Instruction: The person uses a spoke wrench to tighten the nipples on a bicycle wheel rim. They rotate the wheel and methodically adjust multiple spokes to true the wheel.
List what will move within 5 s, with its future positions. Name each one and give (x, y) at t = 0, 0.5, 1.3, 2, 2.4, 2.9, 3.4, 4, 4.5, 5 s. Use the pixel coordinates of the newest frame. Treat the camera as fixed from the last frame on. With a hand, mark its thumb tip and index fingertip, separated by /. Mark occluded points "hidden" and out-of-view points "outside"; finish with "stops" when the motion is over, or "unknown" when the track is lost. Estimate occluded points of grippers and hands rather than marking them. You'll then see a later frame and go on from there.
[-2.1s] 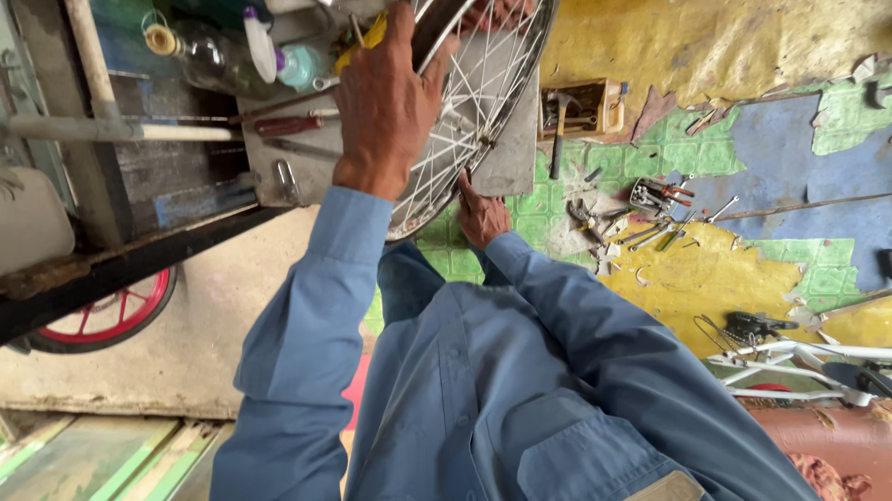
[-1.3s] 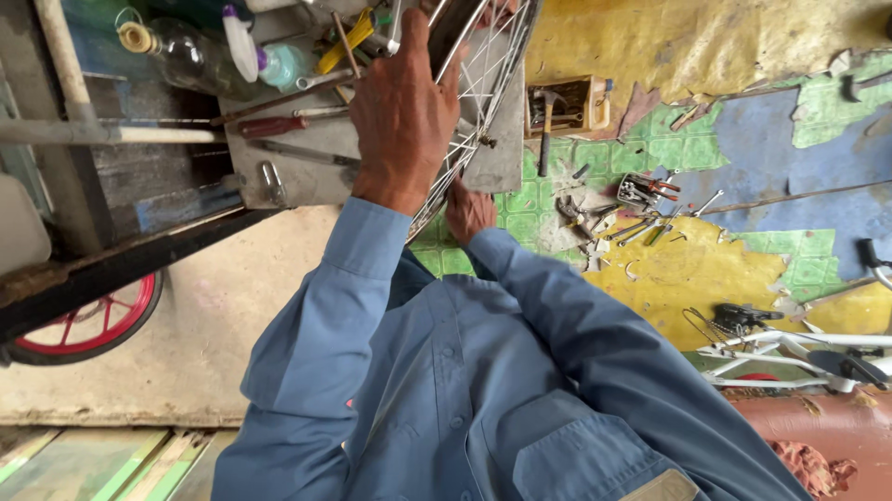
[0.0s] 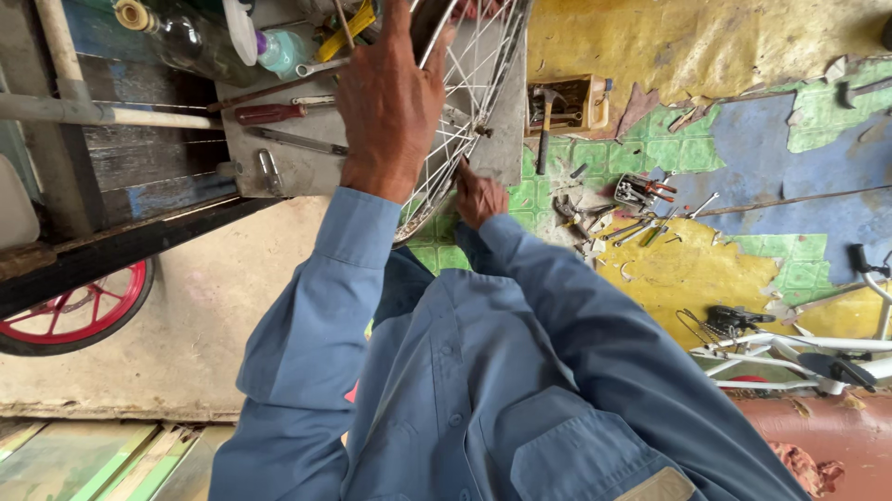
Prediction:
spoked metal bicycle wheel: (456, 97) (466, 99) (466, 98) (465, 103) (478, 94) (479, 99) (479, 102) (463, 95) (489, 101) (498, 104)
left hand: (447, 30)/outside (469, 36)/(431, 2) (466, 38)/(431, 7) (466, 41)/outside (488, 66)/(453, 24) (490, 67)/(458, 29) (489, 67)/(459, 17) (465, 66)/(433, 3) (504, 84)/(474, 38) (527, 81)/(510, 39)
right hand: (454, 183)/(454, 160) (452, 180)/(452, 155) (452, 177)/(451, 147) (448, 166)/(449, 167) (443, 168)/(440, 160) (442, 186)/(438, 162) (429, 186)/(427, 184) (444, 203)/(428, 175) (441, 174)/(445, 173) (467, 162)/(473, 169)

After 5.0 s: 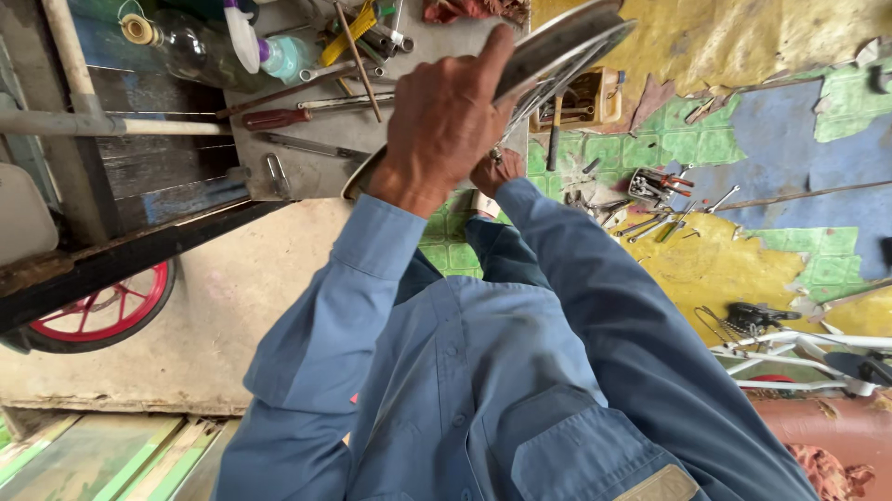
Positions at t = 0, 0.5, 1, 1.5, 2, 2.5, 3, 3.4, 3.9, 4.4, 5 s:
spoked metal bicycle wheel: (502, 103) (510, 112) (504, 94) (510, 105) (511, 104) (511, 94) (510, 85) (510, 90) (510, 88) stops
left hand: (526, 82)/(507, 40) (537, 112)/(533, 60) (550, 74)/(530, 17) (545, 98)/(542, 38) (549, 99)/(552, 38) (555, 80)/(546, 23) (543, 66)/(530, 15) (538, 74)/(528, 21) (546, 62)/(536, 21) (552, 54)/(536, 12) (555, 47)/outside
right hand: (474, 161)/(480, 168) (464, 155)/(467, 152) (462, 162)/(465, 157) (466, 151)/(470, 141) (470, 154)/(474, 143) (462, 156)/(464, 142) (474, 164)/(476, 151) (469, 158)/(473, 142) (498, 151)/(488, 137) (482, 155)/(480, 143) (479, 151)/(488, 138)

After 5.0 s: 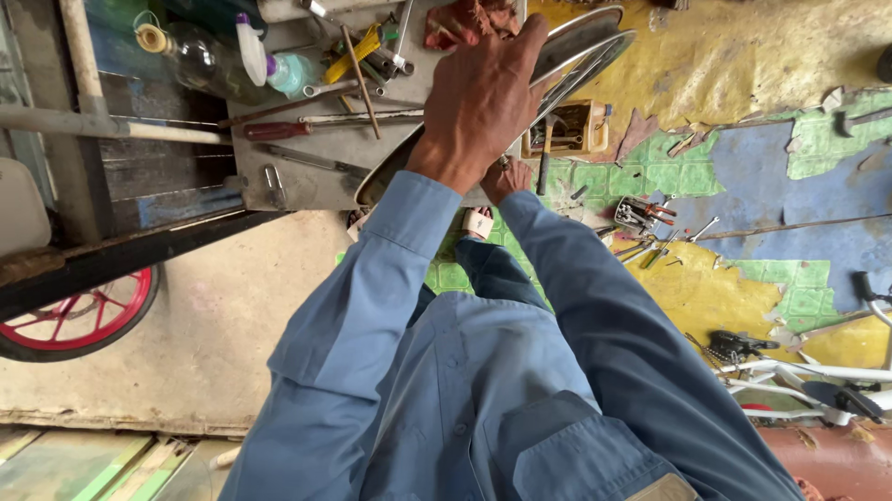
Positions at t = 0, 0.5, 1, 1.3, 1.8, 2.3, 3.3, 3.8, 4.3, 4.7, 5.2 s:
spoked metal bicycle wheel: (505, 106) (505, 106) (509, 108) (509, 104) (451, 120) (439, 103) (448, 102) (451, 103) (464, 108) (458, 107) (468, 97)
left hand: (550, 74)/(533, 27) (541, 75)/(532, 30) (558, 71)/(533, 29) (519, 132)/(484, 50) (405, 157)/(370, 159) (430, 87)/(389, 73) (440, 89)/(397, 56) (430, 102)/(405, 56) (450, 121)/(427, 58) (440, 109)/(418, 56) (450, 110)/(425, 53)
right hand: (474, 170)/(483, 159) (465, 170)/(473, 166) (469, 170)/(481, 171) (481, 160)/(482, 149) (426, 187)/(421, 179) (438, 202)/(420, 178) (429, 172)/(422, 160) (431, 182)/(417, 165) (426, 186)/(433, 186) (431, 183)/(427, 180) (432, 180)/(427, 169)

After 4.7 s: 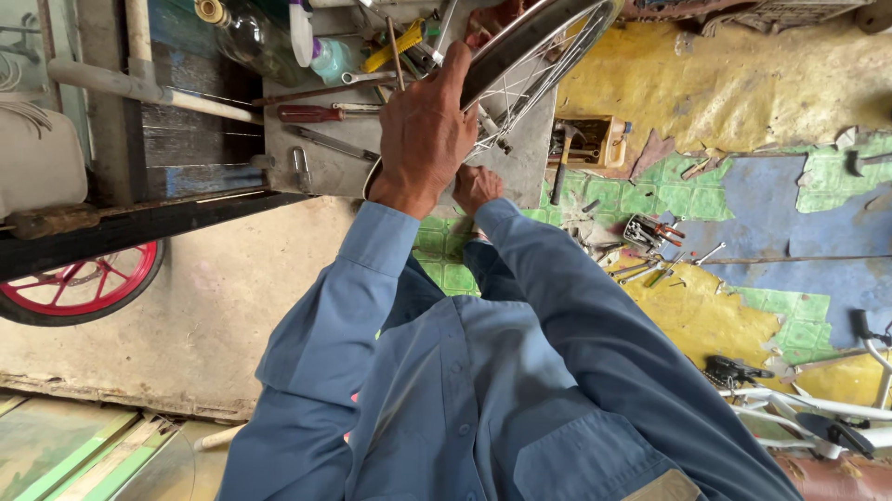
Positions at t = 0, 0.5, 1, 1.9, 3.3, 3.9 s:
right hand: (452, 179)/(448, 176) (452, 177)/(448, 166) (467, 166)/(466, 154) (472, 173)/(465, 161) (466, 166)/(465, 156) (468, 164)/(465, 151)

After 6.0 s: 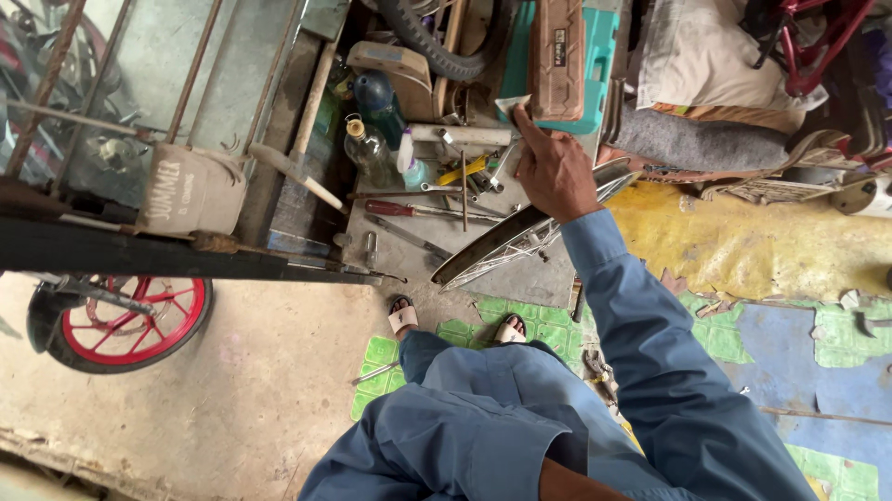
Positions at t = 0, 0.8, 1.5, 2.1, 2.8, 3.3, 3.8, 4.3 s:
spoked metal bicycle wheel: (527, 234) (537, 217) (538, 205) (541, 208) (540, 215) (544, 218) stops
left hand: outside (529, 228)/(516, 201) (536, 195)/(531, 162) (537, 203)/(535, 165) (539, 192)/(534, 166) (544, 190)/(542, 159) (542, 186)/(540, 157) (548, 189)/(551, 163)
right hand: (531, 148)/(519, 109) (583, 123)/(586, 97) (513, 268)/(507, 241) (500, 259)/(503, 263) (502, 280)/(497, 262) (499, 284)/(497, 283) (502, 287)/(497, 267) (500, 284)/(495, 277)

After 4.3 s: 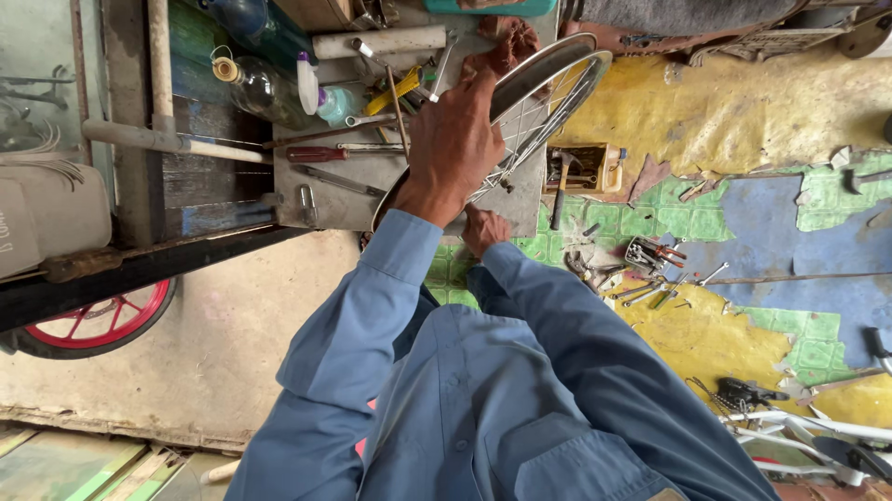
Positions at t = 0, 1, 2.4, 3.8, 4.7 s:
left hand: (490, 116)/(488, 81) (494, 112)/(489, 84) (494, 111)/(491, 78) (488, 92)/(479, 66) (472, 98)/(464, 77)
right hand: (464, 218)/(458, 210) (485, 227)/(473, 198) (482, 210)/(473, 197) (473, 215)/(475, 187) (487, 199)/(490, 175)

